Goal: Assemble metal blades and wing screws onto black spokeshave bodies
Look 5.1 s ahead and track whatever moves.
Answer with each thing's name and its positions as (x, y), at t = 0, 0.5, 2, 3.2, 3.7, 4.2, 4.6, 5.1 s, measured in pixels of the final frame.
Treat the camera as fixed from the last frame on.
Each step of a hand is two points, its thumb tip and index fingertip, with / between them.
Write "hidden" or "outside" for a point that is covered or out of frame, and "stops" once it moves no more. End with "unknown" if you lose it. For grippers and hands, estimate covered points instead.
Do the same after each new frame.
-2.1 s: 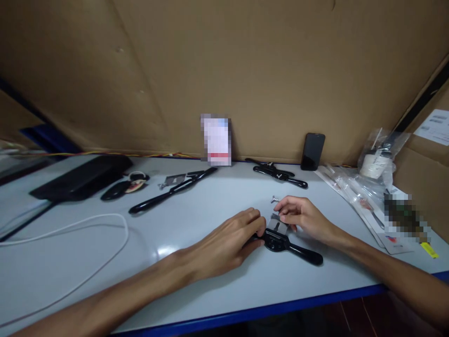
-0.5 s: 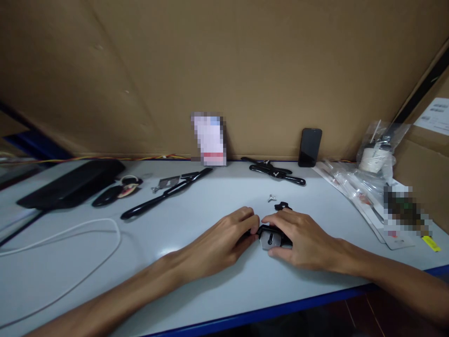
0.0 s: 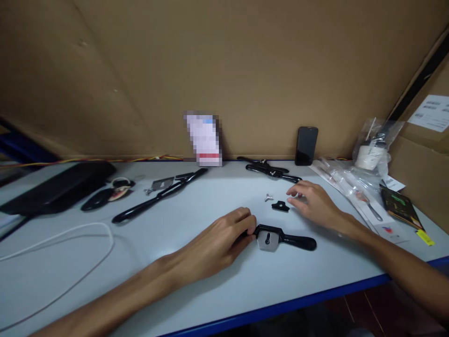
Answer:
black cap plate: (280, 206) (281, 207) (277, 211) (269, 236) (267, 239) stops
silver wing screw: (269, 198) (269, 198) (269, 198) (269, 198) (272, 202) (273, 211) (266, 234) (267, 235)
right hand: (288, 198)/(287, 198) (284, 208)/(283, 208) (277, 217)/(273, 205) (276, 213)/(274, 218) (275, 204)/(271, 202) (270, 207)/(276, 213) (264, 233)/(264, 240) (263, 238)/(265, 246)

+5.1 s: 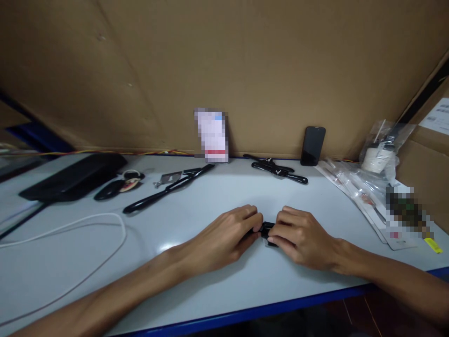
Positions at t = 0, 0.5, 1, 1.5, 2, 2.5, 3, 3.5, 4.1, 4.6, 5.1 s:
right hand: (268, 236)/(270, 243) (269, 234)/(265, 237) (277, 240)/(263, 236) (275, 243)/(269, 237) (272, 223)/(293, 237) (269, 230)/(272, 242) (272, 227)/(277, 241) (273, 228)/(280, 241) (287, 240)/(273, 223) (287, 238)/(273, 226) (279, 245)/(271, 241)

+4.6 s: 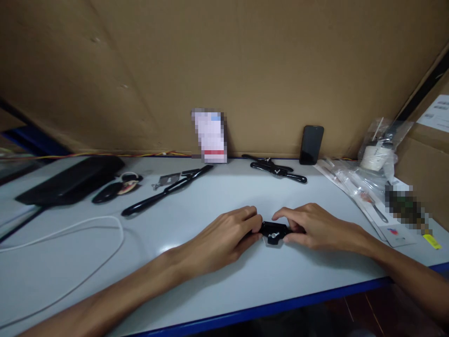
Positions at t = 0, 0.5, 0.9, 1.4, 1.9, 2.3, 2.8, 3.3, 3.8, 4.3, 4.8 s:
black spokeshave body: (273, 228) (269, 228) (269, 228) (269, 227) (270, 227) (274, 227) (274, 227) (274, 227) (275, 218) (292, 186) (289, 188)
black cap plate: (273, 236) (271, 237) (271, 237) (271, 237) (272, 235) (273, 233) (273, 234) (273, 234) (274, 224) hidden hidden
silver wing screw: (274, 235) (274, 235) (274, 236) (273, 235) (272, 234) (272, 233) (272, 233) (272, 234) (274, 223) hidden hidden
black spokeshave body: (173, 187) (173, 187) (173, 187) (173, 187) (173, 187) (173, 187) (173, 187) (173, 187) (173, 187) (167, 190) (194, 183)
black cap plate: (189, 173) (189, 173) (189, 173) (189, 173) (189, 173) (189, 173) (189, 173) (189, 173) (189, 173) (213, 185) (239, 198)
left hand: (259, 230)/(253, 239) (258, 230)/(253, 239) (259, 230)/(254, 238) (259, 230)/(254, 239) (257, 227)/(254, 236) (258, 228)/(254, 236) (258, 226)/(253, 236) (258, 227)/(254, 236) (258, 223)/(259, 228) (210, 184)/(203, 169) (211, 186)/(201, 176)
right hand: (286, 237)/(273, 226) (279, 244)/(271, 241) (278, 240)/(269, 240) (270, 236)/(278, 235) (268, 236)/(273, 233) (284, 238)/(280, 230) (281, 239)/(284, 234) (283, 237)/(285, 235) (285, 225)/(284, 221) (308, 189)/(302, 183) (297, 198)/(289, 185)

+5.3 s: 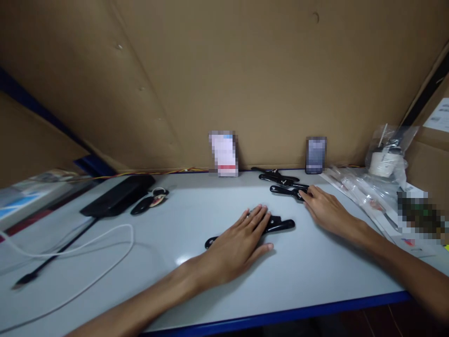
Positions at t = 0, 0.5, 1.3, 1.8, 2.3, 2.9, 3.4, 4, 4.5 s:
black spokeshave body: (296, 191) (283, 190) stops
black spokeshave body: (256, 232) (265, 235) (265, 235) (265, 235) (265, 235) (268, 235) (273, 234) (279, 241) (282, 243)
slotted metal blade: hidden (258, 218) (256, 214) (257, 214) (259, 217) (279, 212) (285, 214) (282, 219) (282, 224)
black cap plate: (275, 221) (277, 223) (291, 224) (291, 223) (292, 222) (294, 225) (294, 225) (294, 225) hidden
left hand: (272, 248)/(273, 214) (254, 212)/(268, 200) (256, 215)/(253, 211) (259, 223)/(255, 211) (256, 218)/(258, 218) (260, 234)/(257, 230) (267, 239)/(264, 233) (265, 245)/(273, 236) (271, 244)/(277, 242)
right hand: (307, 202)/(299, 197) (286, 218)/(276, 212) (284, 223)/(281, 226) (285, 222)/(281, 227) (283, 221)/(277, 221) (288, 210)/(291, 220) (289, 209)/(282, 211) (288, 211)/(279, 208) (286, 216)/(276, 216)

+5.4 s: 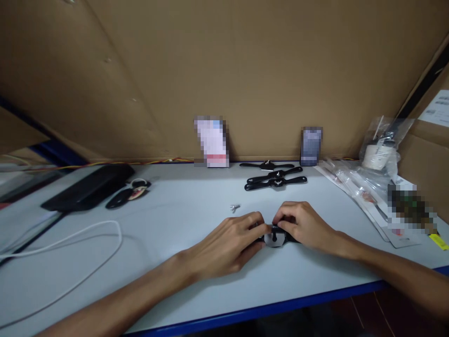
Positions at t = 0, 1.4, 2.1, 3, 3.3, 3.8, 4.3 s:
black spokeshave body: (276, 235) (275, 235) (271, 235) (279, 235) (277, 234) (271, 233) (266, 233)
slotted metal blade: (274, 238) (271, 248) (271, 248) (271, 248) (271, 248) hidden hidden
silver wing screw: (235, 207) (235, 207) (235, 207) (236, 209) (263, 197) (276, 235) hidden
left hand: (262, 239)/(269, 238) (251, 236)/(259, 237) (252, 236)/(258, 236) (253, 243)/(261, 241) (253, 241)/(261, 238) (255, 236)/(260, 239) (256, 235)/(260, 237)
right hand: (283, 223)/(273, 231) (279, 224)/(277, 229) (276, 233)/(272, 237) (238, 211)/(228, 212) (264, 196)/(263, 197) (275, 233)/(275, 237) (272, 235)/(266, 239)

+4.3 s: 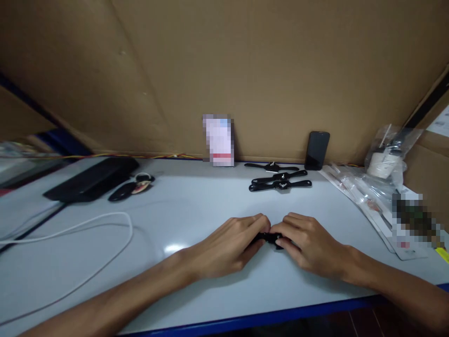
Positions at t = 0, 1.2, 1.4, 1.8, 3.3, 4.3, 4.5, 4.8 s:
right hand: (277, 239)/(270, 243) (278, 231)/(283, 237) (276, 228)/(289, 241) (274, 236)/(285, 249) (278, 245)/(279, 226) (278, 245)/(281, 230) (279, 245)/(282, 230) (279, 249)/(281, 229)

